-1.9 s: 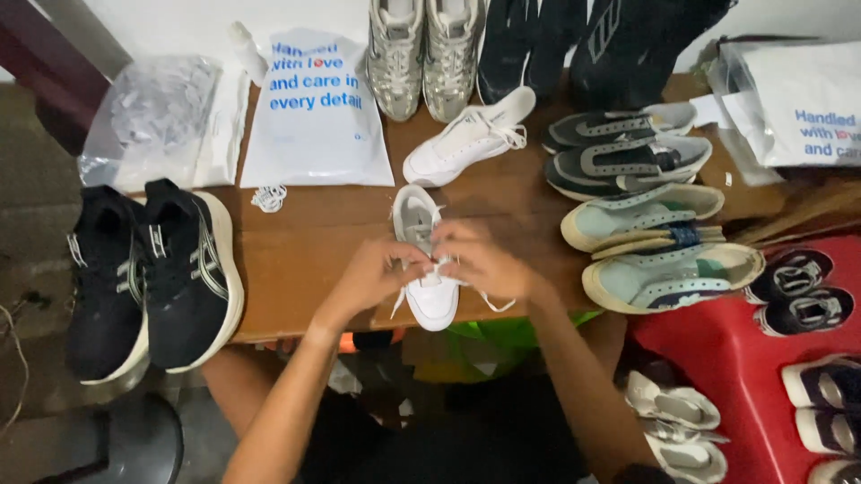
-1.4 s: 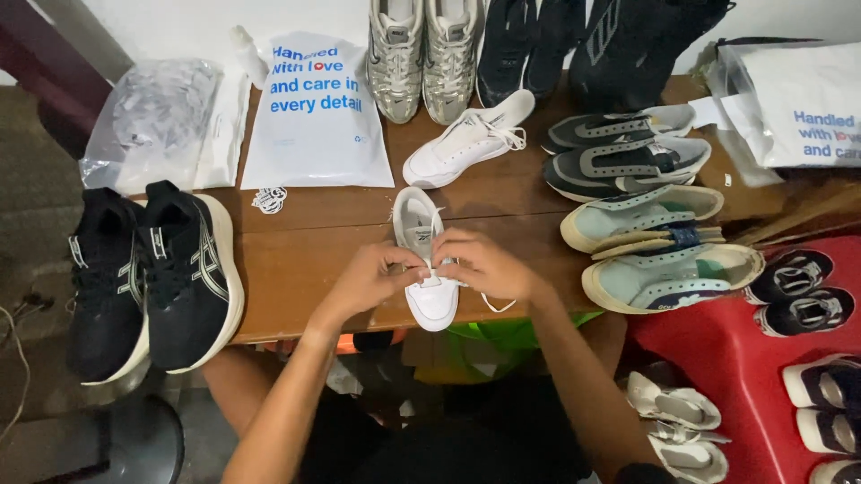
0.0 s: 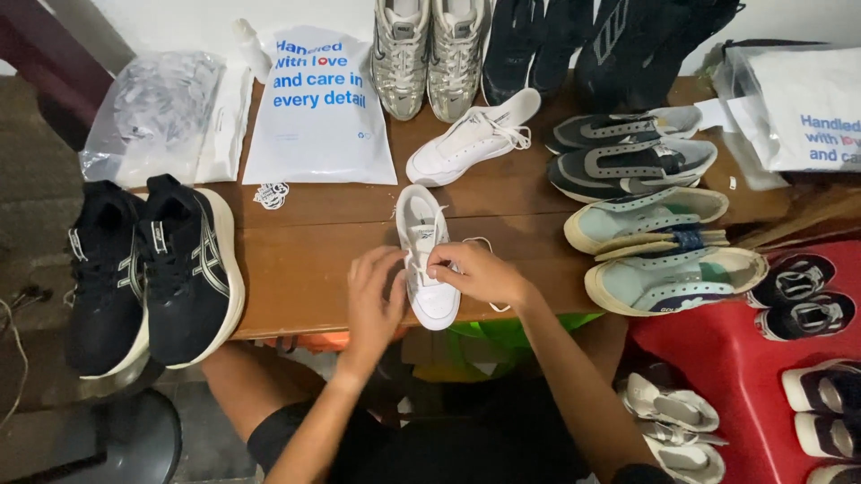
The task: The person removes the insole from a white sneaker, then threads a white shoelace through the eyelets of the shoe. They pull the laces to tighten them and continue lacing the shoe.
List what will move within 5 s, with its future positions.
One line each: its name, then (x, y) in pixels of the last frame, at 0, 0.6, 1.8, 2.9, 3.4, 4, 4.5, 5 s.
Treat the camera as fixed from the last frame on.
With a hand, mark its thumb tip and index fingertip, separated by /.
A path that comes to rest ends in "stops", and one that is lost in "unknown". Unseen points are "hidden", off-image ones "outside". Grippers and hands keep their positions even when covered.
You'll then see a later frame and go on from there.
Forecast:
white shoelace: (430, 272) (429, 281) (435, 291) (447, 280) (449, 273) (458, 266) (463, 274) (454, 269)
left hand: (405, 273)/(407, 254) (397, 282)/(395, 277) (412, 294)/(414, 297) (424, 292)/(415, 294) (424, 293)/(414, 295) (398, 271)/(413, 243) (437, 283)/(439, 279) (385, 199)/(394, 189)
right hand: (431, 271)/(433, 276) (430, 273)/(427, 282) (426, 284)/(423, 284) (430, 236)/(436, 246) (381, 168)/(397, 185) (467, 212)/(459, 199) (464, 226)/(458, 214) (449, 215)/(445, 191)

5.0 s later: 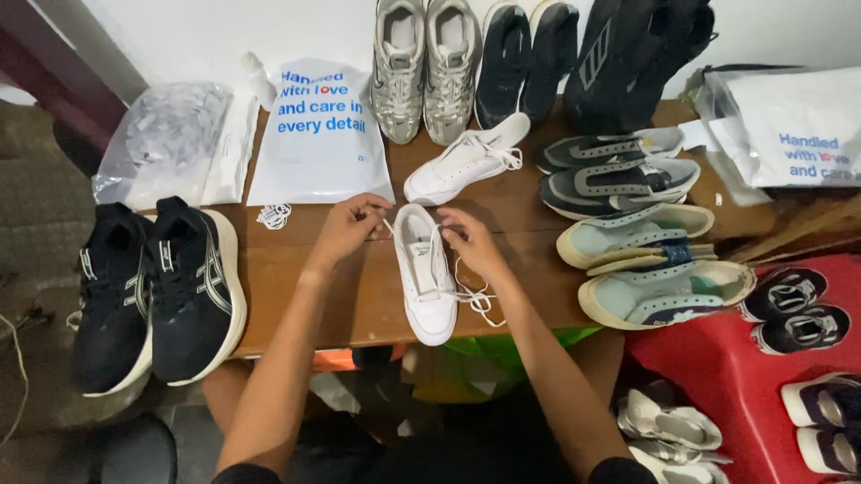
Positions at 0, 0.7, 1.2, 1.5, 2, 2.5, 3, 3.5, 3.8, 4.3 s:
white shoelace: (451, 285) (448, 285) (435, 279) (435, 276) (433, 275) (435, 278) (441, 283) (439, 295) (437, 295) (449, 253)
left hand: (383, 217)/(392, 208) (394, 224)/(394, 234) (404, 206)/(400, 205) (418, 209)/(413, 205) (421, 209)/(418, 204) (421, 207)/(420, 204) (437, 308)/(392, 282) (420, 333)/(396, 276) (422, 316)/(392, 264) (423, 313)/(390, 266)
right hand: (446, 232)/(441, 210) (441, 218)/(441, 225) (424, 212)/(428, 204) (418, 211)/(417, 205) (419, 214)/(418, 207) (412, 219)/(415, 210) (411, 214)/(414, 209) (438, 214)/(439, 214) (461, 224)/(457, 226) (547, 163)/(544, 164)

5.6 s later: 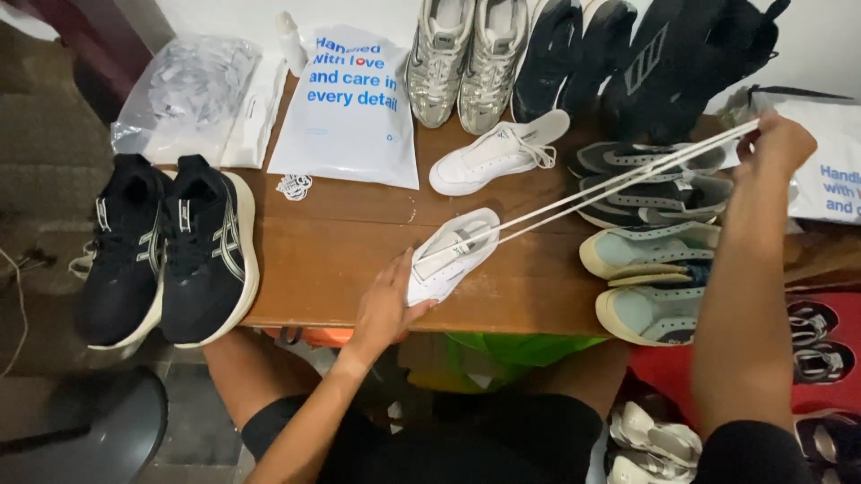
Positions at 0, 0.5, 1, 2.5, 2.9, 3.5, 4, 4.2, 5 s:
white shoelace: (579, 202) (577, 187) (579, 160) hidden (508, 192) (491, 250) (476, 253) stops
left hand: (432, 302)/(409, 250) (431, 285)/(416, 247) (429, 284)/(417, 247) (489, 268)/(451, 217) (454, 259)/(456, 280) (490, 228)/(482, 253) (466, 306)/(429, 266) (468, 307)/(432, 270) (461, 299)/(437, 262)
right hand: (760, 118)/(763, 115) (758, 82)/(764, 81) (765, 30)/(775, 36) unknown

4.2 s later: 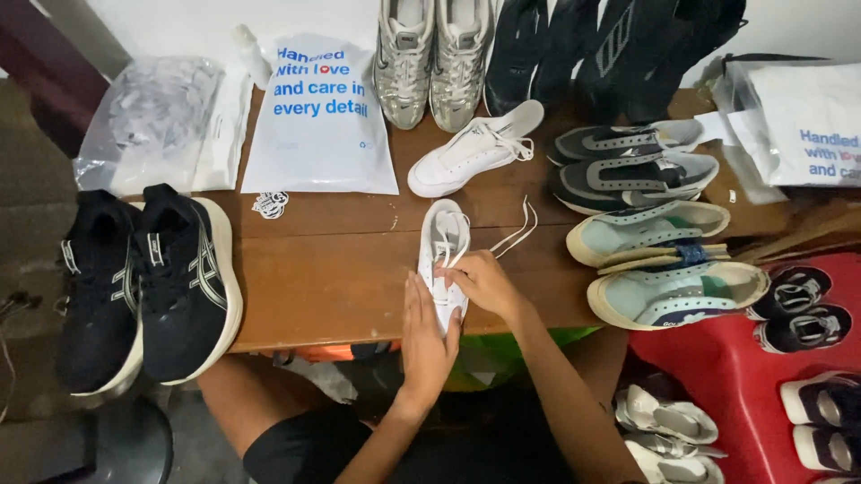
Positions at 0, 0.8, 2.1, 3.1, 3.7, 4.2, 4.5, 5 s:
white shoelace: (460, 250) (463, 249) (430, 285) (410, 261) (391, 256) (371, 264) (378, 261) (396, 268)
left hand: (459, 310)/(419, 276) (451, 303)/(424, 267) (360, 276)/(343, 268) (389, 224)/(400, 224) (321, 210)/(342, 209) (233, 188)/(241, 196) (285, 199)/(294, 197) (342, 252)/(348, 259)
right hand: (449, 273)/(450, 288) (444, 262)/(453, 279) (472, 226)/(465, 238) (447, 262)/(438, 268) (435, 287)/(428, 278) (407, 274)/(403, 259) (405, 267)/(404, 253) (437, 262)/(436, 251)

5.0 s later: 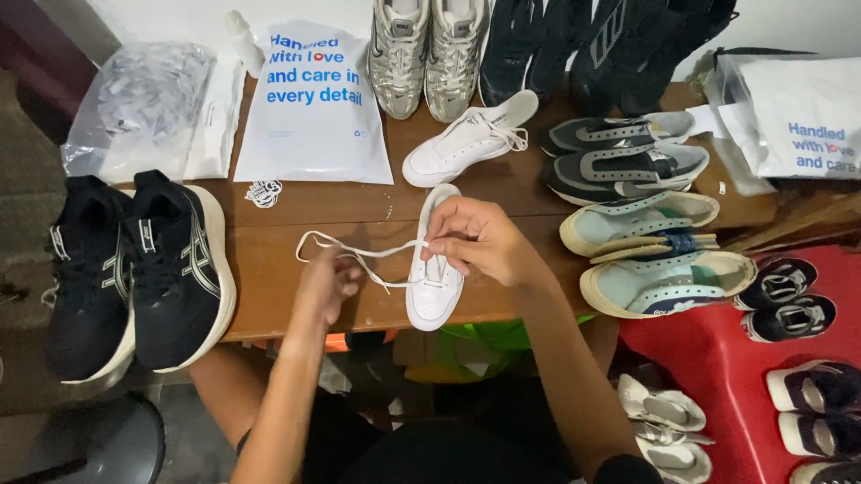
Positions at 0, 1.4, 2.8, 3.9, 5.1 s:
white shoelace: (390, 255) (426, 266) (442, 282) (419, 280) (438, 276)
left hand: (335, 242)/(341, 251) (299, 221)/(310, 206) (413, 267)/(408, 263) (423, 269)/(420, 268) (431, 276)/(430, 274)
right hand: (431, 248)/(430, 238) (526, 287)/(522, 298) (529, 298)/(531, 284) (430, 271)/(426, 271) (502, 266)/(505, 269)

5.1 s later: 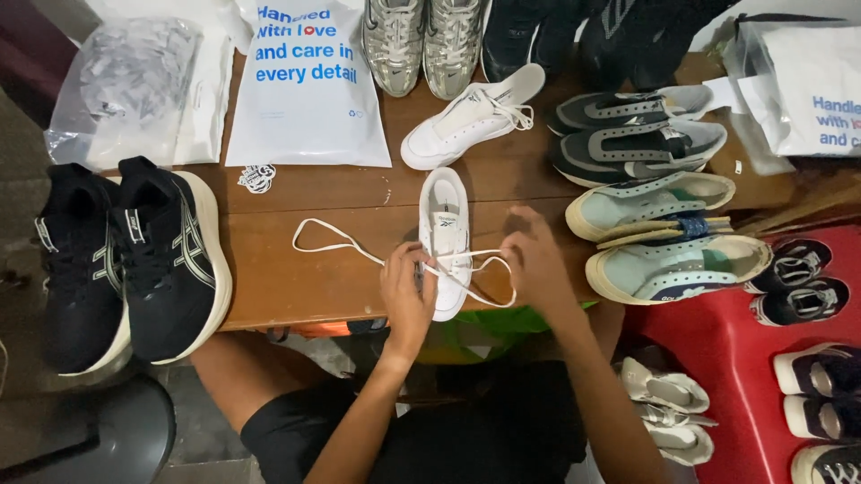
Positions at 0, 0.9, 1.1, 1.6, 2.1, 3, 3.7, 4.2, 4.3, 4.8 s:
white shoelace: (437, 262) (427, 264) (426, 266) (414, 264) (412, 261) (422, 261) stops
left hand: (430, 263)/(429, 261) (415, 265)/(409, 267) (388, 270)/(387, 262) (379, 270)/(386, 262) (374, 245)/(385, 236) (407, 262)/(411, 258) (400, 260)/(407, 257) (407, 249)/(411, 242) (406, 249)/(412, 240) (401, 246)/(405, 254)
right hand: (504, 251)/(508, 255) (524, 232)/(527, 225) (491, 247)/(491, 235) (455, 260)/(449, 255) (455, 261)/(455, 262) (460, 257)/(454, 252) (450, 263)/(444, 259) (438, 260)/(436, 259) (439, 259)/(436, 259) (449, 260)/(447, 255)

